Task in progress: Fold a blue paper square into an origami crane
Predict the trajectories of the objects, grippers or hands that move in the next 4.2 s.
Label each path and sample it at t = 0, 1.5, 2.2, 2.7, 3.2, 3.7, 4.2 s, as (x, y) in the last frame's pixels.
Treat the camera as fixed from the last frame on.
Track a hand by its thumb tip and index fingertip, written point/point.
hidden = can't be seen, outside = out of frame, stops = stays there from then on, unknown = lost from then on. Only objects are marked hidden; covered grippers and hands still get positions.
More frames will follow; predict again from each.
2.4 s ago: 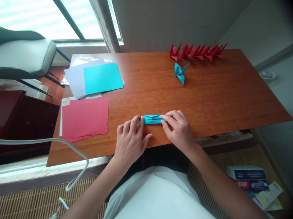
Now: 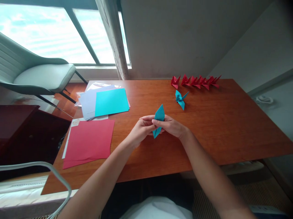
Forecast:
partly folded blue origami paper: (159, 120) (155, 119) (174, 106) (157, 116) (151, 112) (148, 113) (147, 112)
left hand: (162, 124)/(162, 126) (160, 123)/(159, 126) (165, 131)/(164, 135) (158, 120)/(158, 120) (153, 117)/(152, 114) (150, 119)/(152, 123) (146, 120)/(151, 120)
right hand: (152, 122)/(144, 121) (153, 116)/(146, 119) (172, 100)/(166, 103) (153, 116)/(147, 111) (153, 113)/(154, 112) (152, 115)/(151, 116) (150, 118)/(146, 116)

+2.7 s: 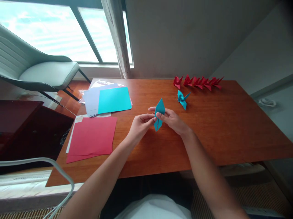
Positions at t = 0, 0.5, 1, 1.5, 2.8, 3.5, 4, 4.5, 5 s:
partly folded blue origami paper: (159, 114) (153, 111) (150, 111) (149, 110) (149, 111) (148, 110) (152, 112) (153, 111) (155, 110)
left hand: (160, 118)/(160, 118) (155, 115)/(155, 112) (152, 118)/(154, 121) (148, 118)/(153, 119) (150, 117)/(152, 119) (150, 118)/(153, 117) (150, 119)/(153, 120) (154, 116)/(152, 115) (150, 116)/(149, 115)
right hand: (156, 114)/(149, 110) (155, 111)/(156, 111) (155, 114)/(153, 114) (152, 117)/(148, 114) (152, 116)/(151, 116) (153, 118)/(150, 115) (154, 114)/(152, 114) stops

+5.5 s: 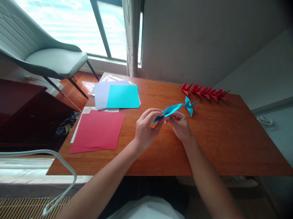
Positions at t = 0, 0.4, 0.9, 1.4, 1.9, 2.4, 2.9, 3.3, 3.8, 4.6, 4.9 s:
partly folded blue origami paper: (168, 113) (168, 112) (168, 112) (163, 115) (167, 119) (169, 126) (169, 125) (169, 127) (169, 127) (166, 120) (176, 114)
left hand: (163, 118)/(165, 117) (163, 118)/(166, 117) (162, 118)/(161, 111) (163, 118)/(162, 117) (169, 122)/(166, 124) (173, 126)/(168, 132) (172, 127)/(167, 132) (172, 128)/(167, 133) (173, 128)/(168, 134) (171, 122)/(168, 127) (177, 130)/(172, 135)
right hand: (166, 117)/(165, 117) (165, 117)/(165, 117) (165, 118)/(165, 116) (163, 118)/(164, 117) (166, 117)/(166, 120) (168, 118)/(165, 118) (176, 110)/(171, 110) (174, 112)/(173, 116) (183, 106)/(174, 110) (168, 115)/(167, 120) (178, 108)/(180, 115)

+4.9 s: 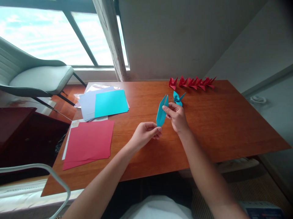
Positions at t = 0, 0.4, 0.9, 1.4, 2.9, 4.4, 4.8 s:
partly folded blue origami paper: (162, 112) (156, 117) (158, 114) (154, 118) (144, 117) (146, 117) (147, 117)
left hand: (164, 128)/(162, 133) (161, 124)/(160, 123) (163, 126)/(160, 129) (156, 120)/(157, 123) (145, 114)/(146, 117) stops
right hand: (162, 106)/(167, 112) (155, 113)/(158, 116) (158, 109)/(162, 115) (153, 113)/(156, 117) (151, 121)/(145, 117) (153, 119)/(146, 116) (151, 116)/(149, 113)

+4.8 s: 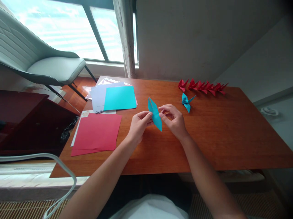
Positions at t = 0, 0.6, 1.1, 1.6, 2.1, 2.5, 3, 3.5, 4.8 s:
partly folded blue origami paper: (155, 114) (156, 114) (160, 117) (160, 118) (157, 115) (157, 118) (155, 111) (162, 116) (156, 111)
left hand: (155, 112)/(156, 114) (158, 113)/(158, 114) (158, 112)/(160, 117) (160, 115)/(160, 118) (160, 116)/(158, 118) (161, 115)/(161, 116) (156, 114)/(152, 112) (165, 123)/(164, 124) (159, 115)/(159, 117)
right hand: (160, 114)/(158, 111) (158, 115)/(158, 115) (161, 114)/(161, 116) (161, 114)/(161, 116) (159, 114)/(159, 115) (159, 115)/(159, 117) (162, 112)/(165, 108) (167, 110)/(170, 101) (161, 116)/(159, 110)

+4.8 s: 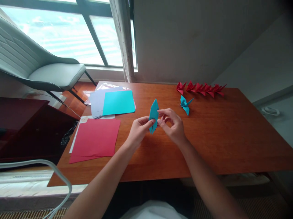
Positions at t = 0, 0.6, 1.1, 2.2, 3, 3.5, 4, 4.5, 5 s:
partly folded blue origami paper: (154, 116) (155, 117) (154, 118) (155, 118) (157, 120) (153, 116) (150, 114) (148, 116) (148, 113)
left hand: (157, 119)/(158, 121) (158, 121)/(158, 124) (157, 120)/(158, 124) (156, 119)/(159, 123) (157, 122)/(159, 125) (153, 117)/(156, 120) (149, 115)/(152, 118) (153, 120)/(152, 119) (151, 116)/(152, 117)
right hand: (159, 120)/(157, 114) (157, 119)/(157, 118) (158, 120)/(157, 122) (158, 121)/(155, 121) (161, 115)/(160, 113) (158, 124)/(152, 124) (153, 128)/(147, 128) (152, 130)/(145, 131) (155, 126)/(149, 127)

